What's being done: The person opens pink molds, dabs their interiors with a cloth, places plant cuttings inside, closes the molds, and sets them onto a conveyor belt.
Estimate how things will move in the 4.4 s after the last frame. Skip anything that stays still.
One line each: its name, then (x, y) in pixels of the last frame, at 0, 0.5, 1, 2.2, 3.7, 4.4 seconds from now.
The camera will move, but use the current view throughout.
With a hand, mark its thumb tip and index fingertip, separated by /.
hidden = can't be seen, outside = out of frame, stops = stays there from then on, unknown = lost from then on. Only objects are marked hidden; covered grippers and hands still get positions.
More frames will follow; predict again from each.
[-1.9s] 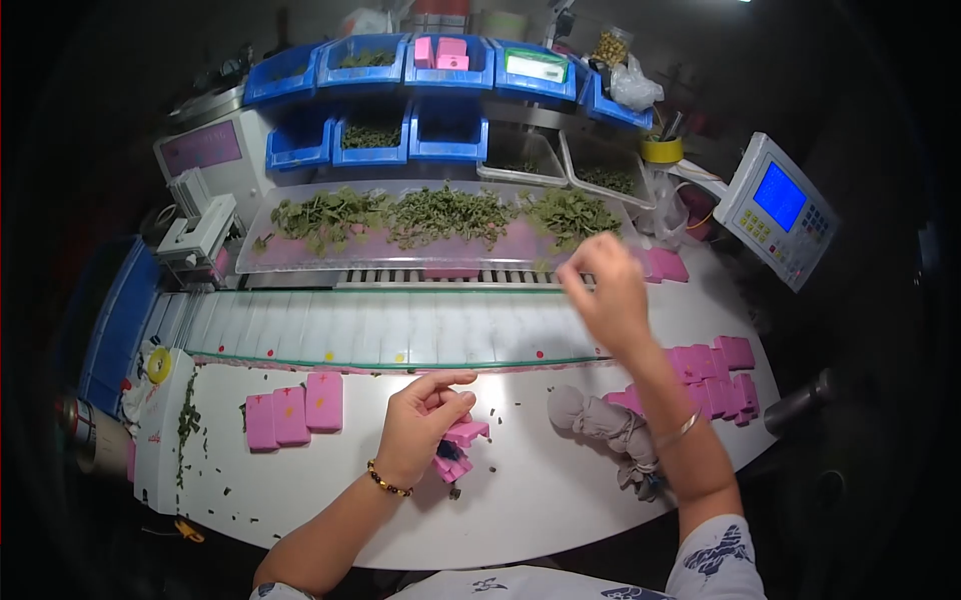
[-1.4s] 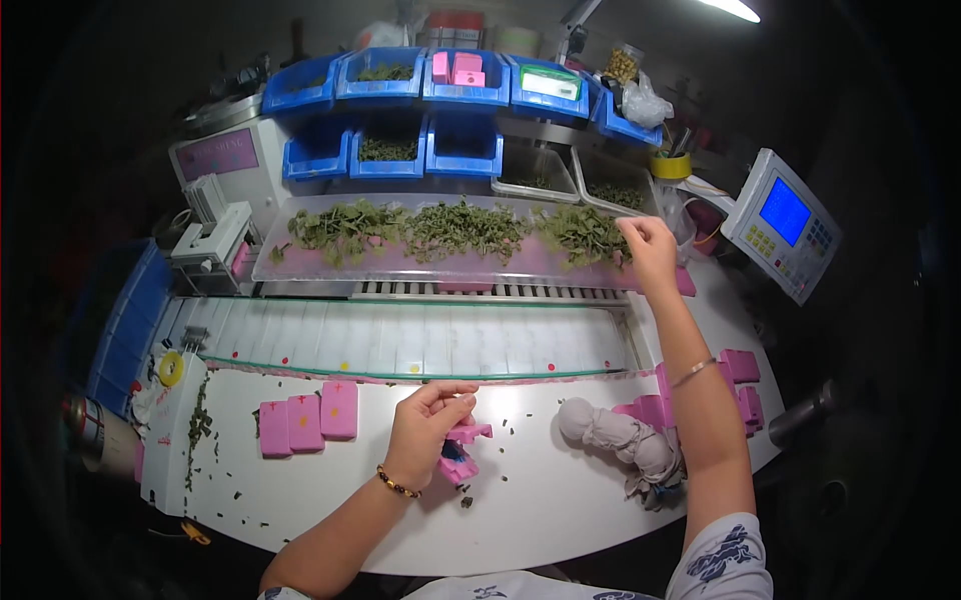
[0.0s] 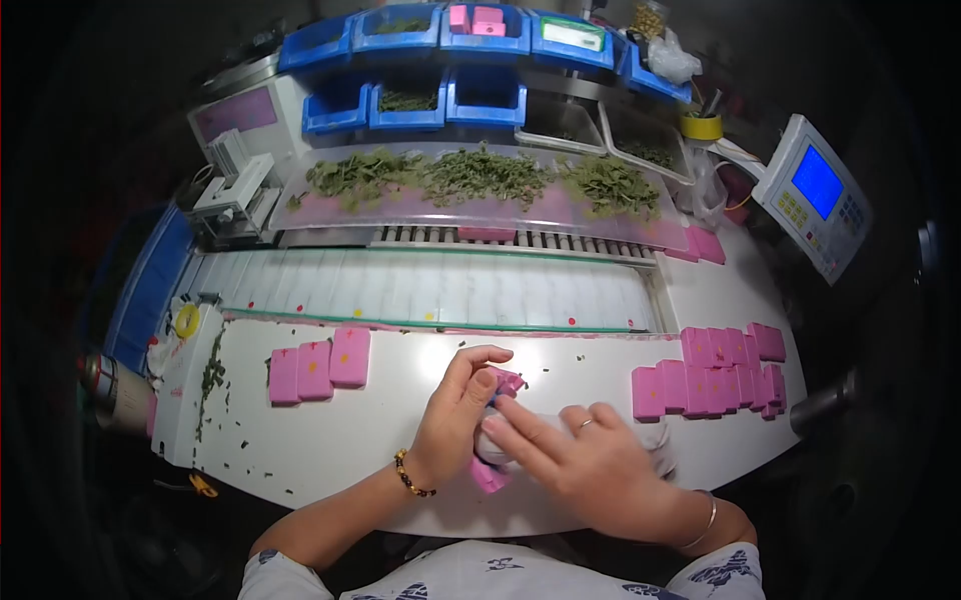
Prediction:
bundled grey cloth: (578, 444) (541, 410) (523, 447) (686, 400) stops
pink mold with blue interior: (495, 426) (485, 397) (450, 380) (504, 390) (231, 264) (231, 264)
left hand: (486, 372)/(502, 354) (485, 355)/(483, 352) (407, 314)/(432, 321) (499, 377)/(491, 367) (437, 319)/(424, 290) (560, 515)/(579, 459)
right hand: (546, 456)/(510, 418) (569, 430)/(539, 391) (565, 464)/(516, 429) (584, 413)/(595, 352) (485, 420)/(500, 344) (452, 347)/(455, 288)

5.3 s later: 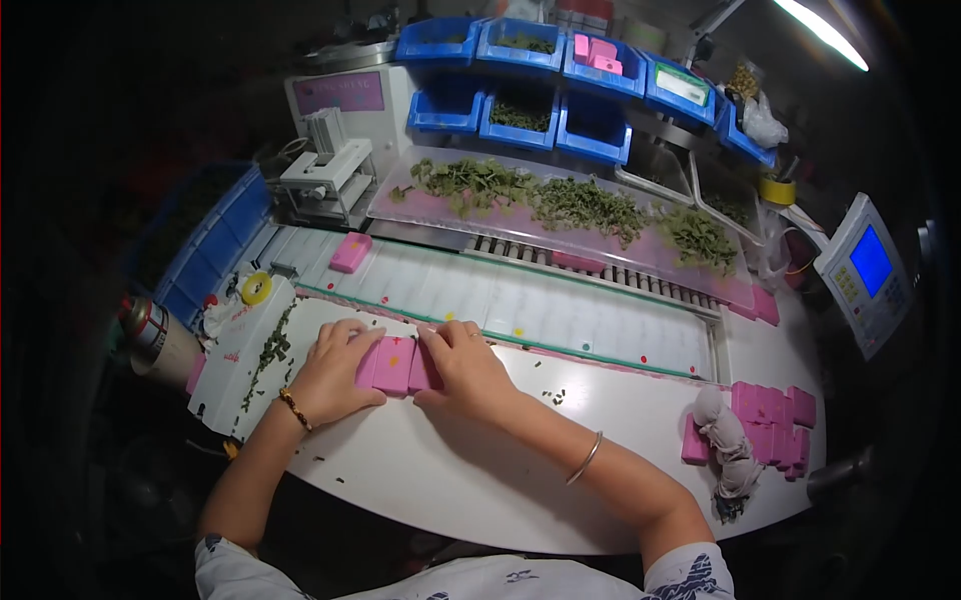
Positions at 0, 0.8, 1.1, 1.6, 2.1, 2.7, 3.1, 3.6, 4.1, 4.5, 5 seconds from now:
bundled grey cloth: (728, 447) (728, 447) (728, 447) (728, 447) (728, 447) (728, 447) (723, 431) (713, 436) (775, 452) (793, 461) (785, 474)
set of three pink molds: (393, 364) (543, 463) (635, 488) (647, 477) (601, 455) (545, 414) (557, 413) (496, 399) stops
left hand: (379, 401)/(377, 342) (523, 492)/(530, 425) (618, 511)/(635, 457) (584, 430)/(585, 367) (407, 364)/(377, 313) (524, 476)/(546, 396) (578, 477)/(613, 419) (543, 443)/(571, 408) (595, 463)/(627, 416) (696, 469)/(729, 421) (701, 472)/(728, 423)
right hand: (422, 396)/(424, 329) (553, 499)/(558, 423) (625, 522)/(649, 458) (611, 513)/(653, 456) (580, 487)/(614, 427) (545, 443)/(579, 376) (716, 443)/(743, 408) (712, 451)/(738, 411) (786, 437)/(796, 426) (815, 433)/(807, 434) (810, 447)/(800, 447)

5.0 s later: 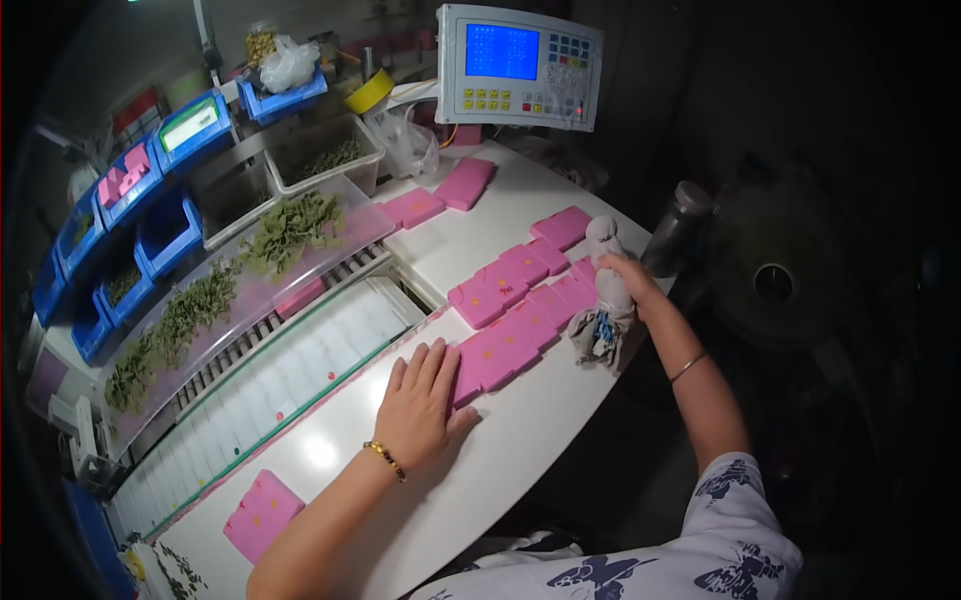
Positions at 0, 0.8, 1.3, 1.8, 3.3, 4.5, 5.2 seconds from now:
bundled grey cloth: (608, 292) (517, 389) (479, 394) (480, 399) (425, 394) (464, 409) (464, 409)
set of three pink molds: (264, 516) (263, 524) (266, 544) (265, 544) (203, 537) stops
long row of pink molds: (518, 337) (349, 433) (333, 440) (336, 438) (222, 514) (226, 484) (226, 484)
pink mold with yellow interior: hidden (320, 452) (320, 452) (320, 452) (320, 452) (236, 478) (242, 472)
left hand: (474, 411)/(453, 351) (291, 549)/(245, 501) (287, 564)/(243, 537) (284, 572)/(234, 541) (255, 536)/(225, 506) (243, 475)/(250, 442) (305, 495)/(263, 423)
right hand: (600, 259)/(592, 265) (494, 362)/(483, 359) (447, 368)/(444, 368) (439, 367)/(437, 366) (440, 423)/(428, 388) (300, 493)/(236, 431) (283, 486)/(254, 440)

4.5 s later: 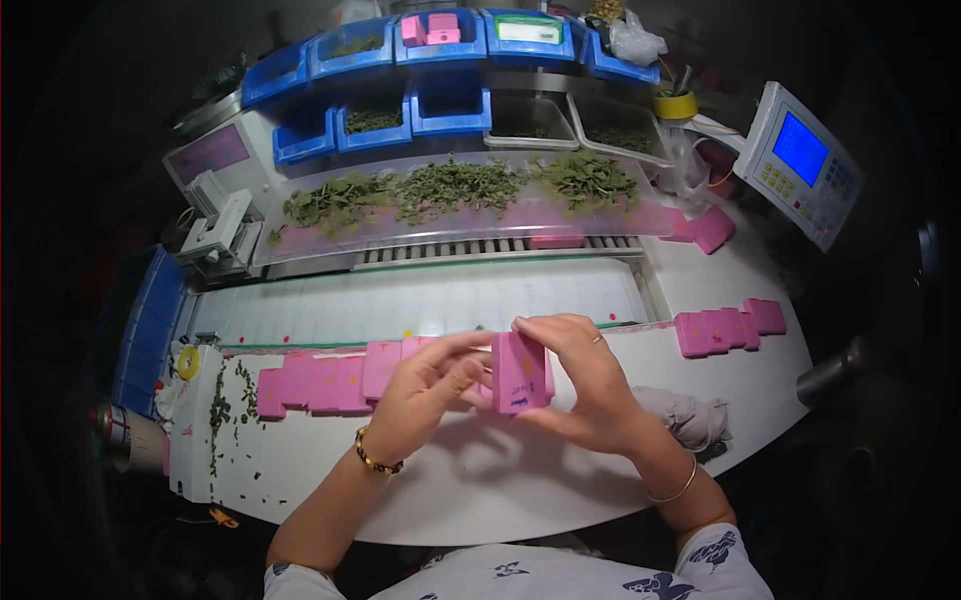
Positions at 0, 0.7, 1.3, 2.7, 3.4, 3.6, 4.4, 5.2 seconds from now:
bundled grey cloth: (679, 418) (679, 418) (679, 418) (679, 418) (679, 418) (679, 418) (652, 410) (596, 429)
pink mold with yellow interior: (520, 372) (501, 364) (458, 374) (484, 421) (488, 402) (491, 407) (589, 320) (554, 416)
small green plant cutting: hidden hidden (462, 356) (508, 367) (514, 379) (498, 363) hidden hidden
left hand: (478, 367)/(487, 339) (513, 415)/(516, 330) (447, 334)/(455, 343) (501, 376)/(508, 372) (498, 387)/(500, 380) (495, 378)/(496, 370) (564, 255)/(589, 291) (529, 348)/(562, 369)
right hand: (522, 413)/(523, 325) (505, 397)/(511, 341) (472, 454)/(458, 425) (524, 389)/(525, 380) (528, 383)/(532, 371) (550, 365)/(552, 361) (653, 426)/(638, 388) (579, 456)/(549, 421)

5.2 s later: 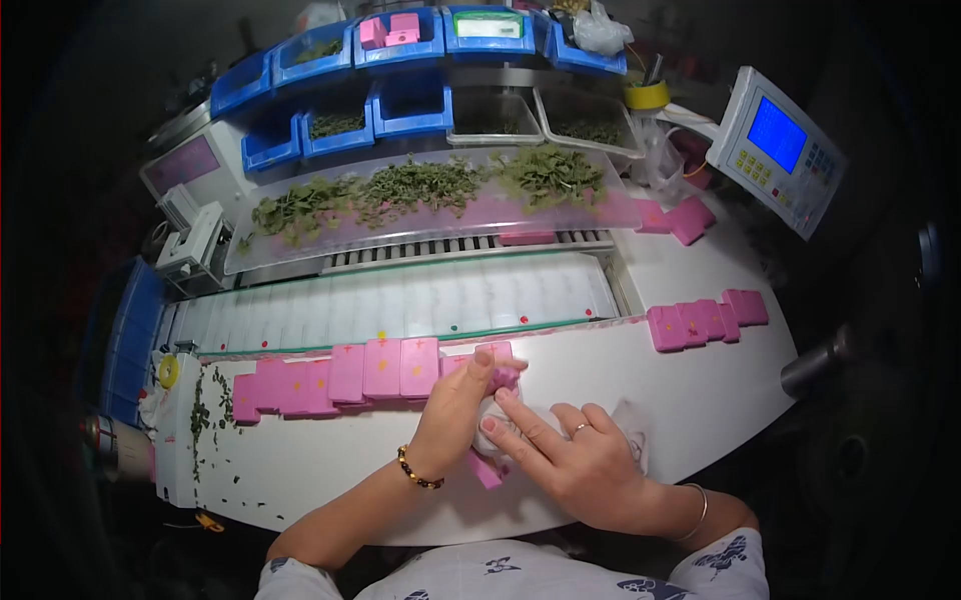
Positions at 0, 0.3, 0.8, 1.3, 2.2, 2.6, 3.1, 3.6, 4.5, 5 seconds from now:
bundled grey cloth: (559, 429) (552, 399) (608, 405) (629, 409) stops
pink mold with yellow interior: (493, 420) (460, 409) (392, 364) (445, 400) (320, 296) (283, 293) (314, 272) stops
row of five pink molds: (706, 319) (706, 319) (706, 319) (706, 319) (706, 319) (706, 319) (700, 320) (709, 315) (711, 346) (705, 389)
left hand: (480, 349)/(520, 369) (435, 345)/(484, 363) (367, 315)/(404, 326) (471, 403)/(466, 382) (339, 317)/(324, 299) (285, 308)/(272, 291) (538, 348)/(552, 310) (653, 357)/(662, 327) (658, 375)/(656, 356) (646, 305)/(647, 284)
right hand: (539, 457)/(504, 422) (571, 429)/(528, 388) (589, 417)/(557, 380) (491, 433)/(490, 374) (532, 397)/(538, 348) (655, 364)/(665, 331) (745, 309)/(765, 303) (758, 291)/(772, 291) (742, 317)/(748, 314) (726, 319)/(730, 312)

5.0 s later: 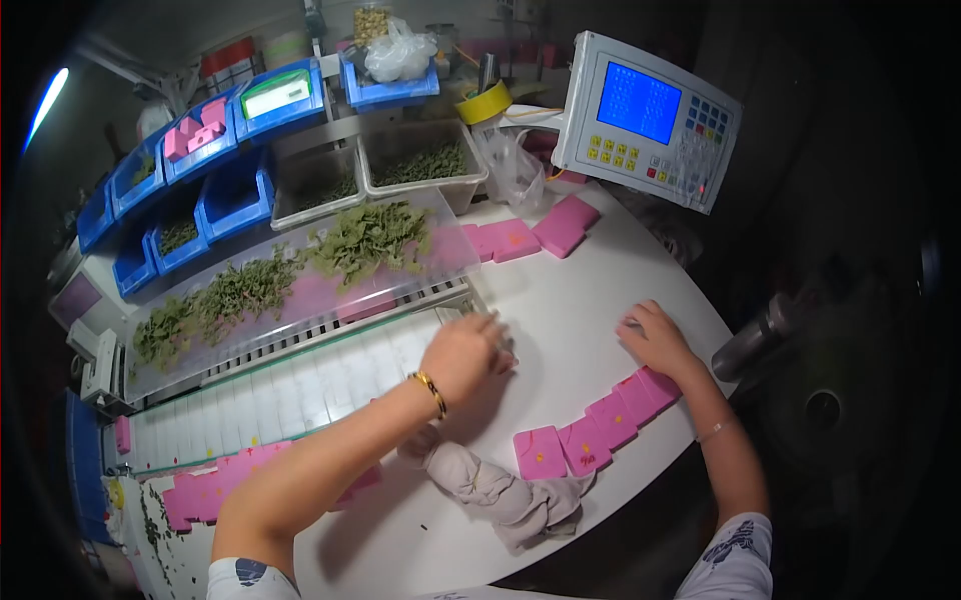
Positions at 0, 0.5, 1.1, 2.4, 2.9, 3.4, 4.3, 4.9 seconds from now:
short row of pink molds: (520, 235) (519, 231) (518, 241) (578, 314) (581, 314) (603, 352) (529, 427) (529, 427)
pink mold with orange mark: (353, 457) (353, 457) (353, 457) (353, 457) (353, 457) (353, 457) (353, 457) (329, 493)
left hand: (504, 354)/(502, 328) (452, 264)/(452, 239) (470, 268)/(472, 253) (528, 357)/(536, 335) (525, 375)/(541, 336) (546, 419)/(555, 375) (309, 513)/(282, 453) (329, 534)/(277, 474)
right hand: (621, 334)/(626, 322) (556, 257)/(558, 247) (553, 213)/(563, 201) (621, 268)/(632, 247) (618, 260)/(632, 249) (644, 299)/(657, 289) (467, 440)/(474, 370) (304, 502)/(295, 460)

